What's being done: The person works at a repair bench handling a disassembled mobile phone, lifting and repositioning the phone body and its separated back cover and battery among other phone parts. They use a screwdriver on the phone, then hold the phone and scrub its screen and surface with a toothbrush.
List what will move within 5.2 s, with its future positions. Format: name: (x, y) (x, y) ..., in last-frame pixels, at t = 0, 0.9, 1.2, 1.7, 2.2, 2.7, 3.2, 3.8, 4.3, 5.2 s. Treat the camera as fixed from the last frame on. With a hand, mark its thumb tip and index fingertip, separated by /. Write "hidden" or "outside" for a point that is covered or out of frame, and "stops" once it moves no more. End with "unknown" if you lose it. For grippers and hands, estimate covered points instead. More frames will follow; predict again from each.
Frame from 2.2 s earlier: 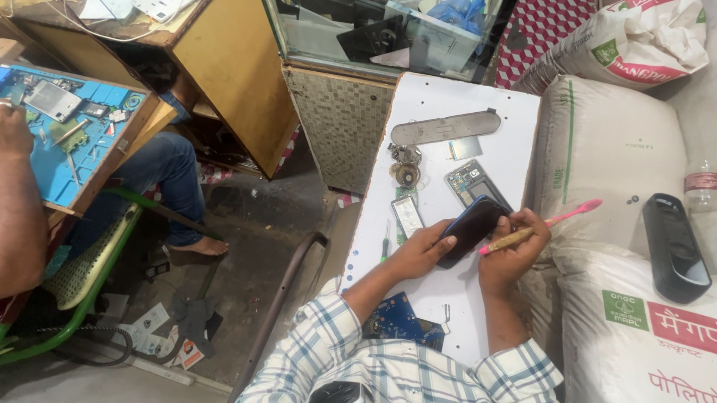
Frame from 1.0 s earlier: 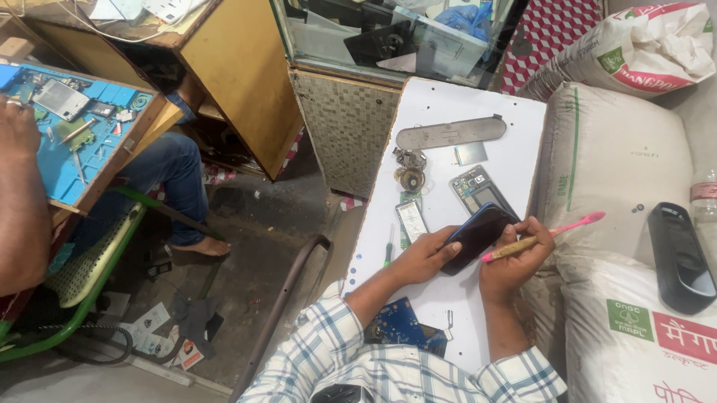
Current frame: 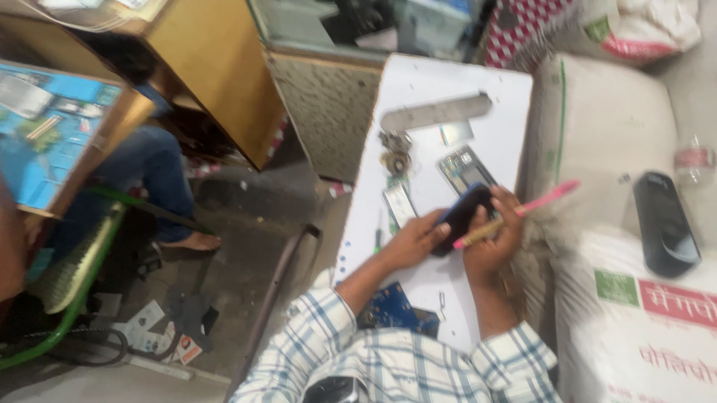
black smartphone with blue edges: (462, 218) (460, 225) (459, 224) (460, 229) stops
left hand: (449, 225)/(455, 215) (447, 231)/(454, 220) (447, 230)/(454, 220) (450, 234)/(456, 228) stops

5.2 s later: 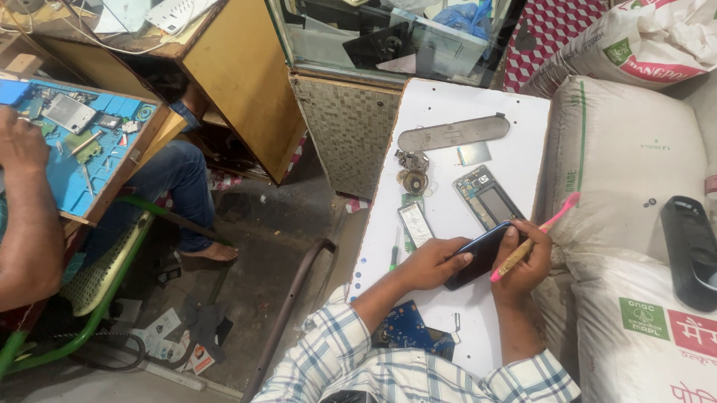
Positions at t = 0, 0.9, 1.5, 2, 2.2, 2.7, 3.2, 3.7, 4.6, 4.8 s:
black smartphone with blue edges: (478, 254) (476, 246) (460, 233) (450, 226) (447, 219) (445, 208) (446, 208) (442, 206) (449, 209) (449, 211)
pink toothbrush: (537, 235) (553, 237) (500, 237) (494, 237) (492, 239) (475, 255) (484, 240) (472, 248) (470, 250) (469, 242)
left hand: (469, 255)/(476, 251) (456, 247)/(463, 245) (443, 236)/(458, 235) (434, 230)/(449, 222) (429, 225)/(444, 214) (423, 215)/(445, 206) (425, 213)/(445, 204) (417, 211)/(444, 204) (433, 219)/(449, 216) (428, 217)/(449, 212)
right hand: (512, 229)/(518, 224) (561, 277)/(552, 214) (449, 291)/(487, 220) (440, 286)/(483, 217) (443, 285)/(478, 219) (493, 276)/(465, 236) (490, 246)/(485, 238) (479, 255)/(478, 242) (485, 271)/(480, 257) (474, 251)/(476, 244)

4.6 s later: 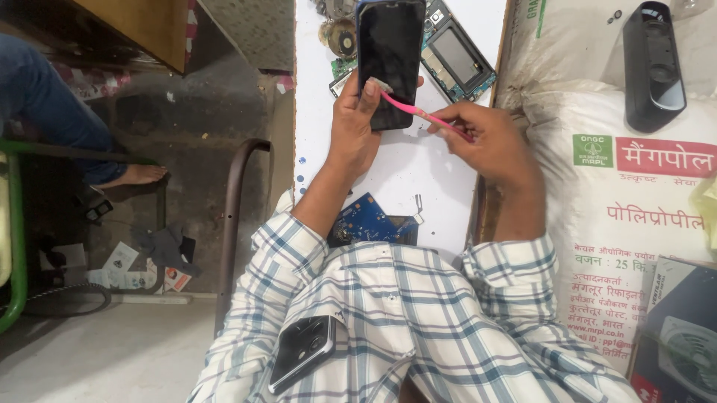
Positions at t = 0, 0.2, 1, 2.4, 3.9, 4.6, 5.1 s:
black smartphone with blue edges: (390, 64) (391, 67) (395, 92) (386, 64) (390, 66) (387, 64) (396, 71)
pink toothbrush: (421, 113) (419, 104) (473, 88) (449, 80) (437, 91) (436, 132) (443, 115)
left hand: (372, 82)/(391, 74) (365, 80)/(391, 69) (363, 87)/(401, 78) (349, 70)/(389, 55) (355, 72)/(387, 65) (352, 72)/(390, 58) (358, 76)/(399, 69)
right hand: (438, 135)/(433, 120) (425, 114)/(427, 105) (475, 102)/(461, 94) (451, 98)/(444, 93) (431, 109)/(433, 107) (445, 132)/(447, 129) (446, 129)/(447, 125)

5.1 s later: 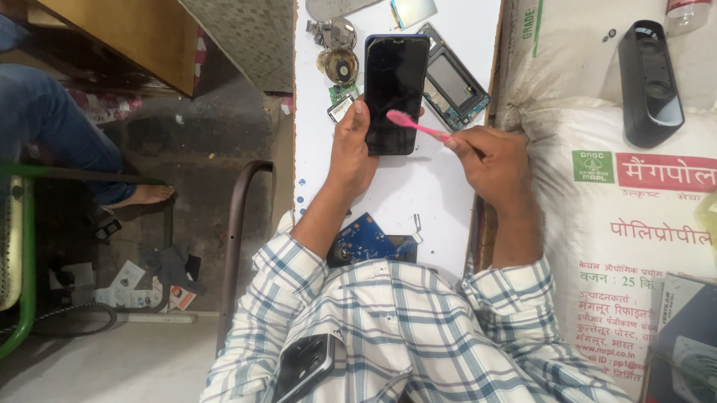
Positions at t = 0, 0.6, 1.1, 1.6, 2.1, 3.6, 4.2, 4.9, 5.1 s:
black smartphone with blue edges: (393, 95) (394, 96) (396, 91) (403, 93) (404, 92) (411, 106) (407, 104) stops
pink toothbrush: (441, 135) (424, 163) (426, 131) (426, 116) (421, 99) (421, 106) (409, 111) (414, 115) (444, 93)
left hand: (357, 101)/(397, 93) (358, 100)/(395, 94) (361, 91)/(394, 90) (370, 91)/(399, 91) (376, 93)/(396, 78) (395, 120)/(403, 100) (389, 115)/(400, 97) (385, 108)/(399, 94) (388, 107)/(401, 95)
right hand: (444, 149)/(445, 145) (434, 157)/(437, 153) (444, 127)/(441, 121) (441, 125)/(441, 102) (425, 119)/(424, 92) (435, 122)/(439, 96) (431, 124)/(431, 98) (432, 124)/(428, 104) (441, 114)/(439, 93)

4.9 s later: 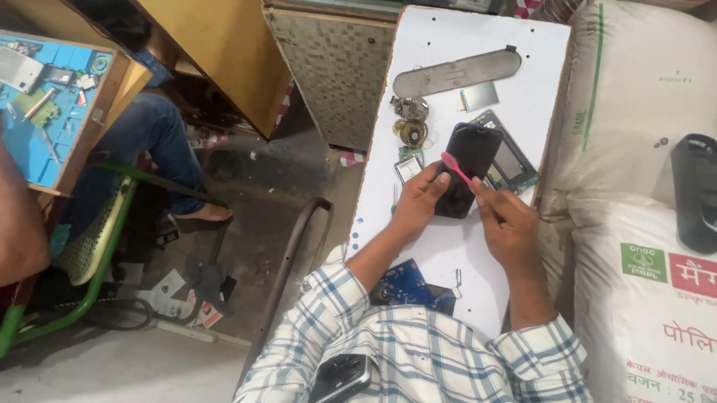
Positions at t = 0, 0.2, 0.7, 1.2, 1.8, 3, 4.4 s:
black smartphone with blue edges: (466, 171) (468, 171) (471, 181) (483, 187) (468, 175) (469, 167) (454, 159)
pink toothbrush: (470, 185) (501, 170) (504, 171) (503, 175) (506, 173) (496, 170) (487, 169)
left hand: (445, 175)/(458, 166) (448, 174)/(460, 167) (455, 178)/(466, 170) (463, 184)/(471, 172) (448, 178)/(456, 163) (444, 168)/(463, 148) (427, 157)/(452, 140)
right hand: (486, 195)/(485, 178) (496, 188)/(497, 170) (503, 186)/(506, 169) (509, 188)/(512, 169) (502, 190)/(504, 171) (500, 185)/(503, 167) (490, 186)/(491, 165)

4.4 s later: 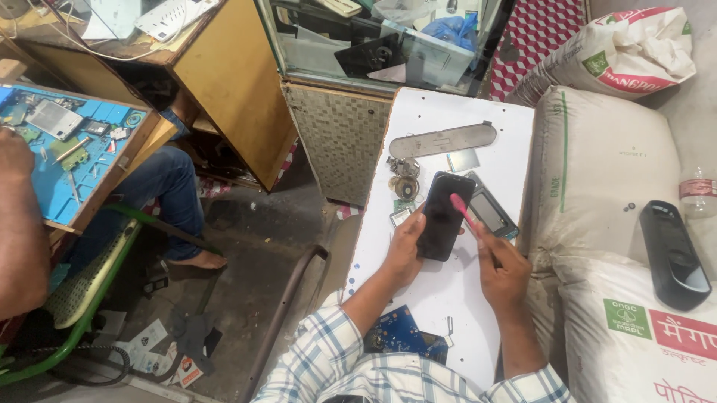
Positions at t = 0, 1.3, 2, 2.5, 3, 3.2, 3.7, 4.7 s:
black smartphone with blue edges: (444, 216) (439, 213) (436, 211) (437, 212) (439, 212) (440, 212) (448, 218) (455, 230)
pink toothbrush: (474, 226) (453, 257) (458, 246) (452, 262) (460, 257) (451, 256) (476, 227) (492, 227)
left hand: (420, 213)/(442, 199) (405, 207)/(439, 199) (404, 204)/(439, 195) (407, 205)/(440, 197) (409, 205)/(441, 199) (411, 206)/(442, 201) (426, 214)/(448, 204) (440, 229)/(455, 217)
right hand: (477, 242)/(477, 223) (466, 267)/(455, 245) (467, 264)/(459, 242) (466, 276)/(455, 255) (472, 268)/(464, 248) (464, 268)/(457, 249) (478, 243)/(480, 225) (491, 243)/(494, 227)

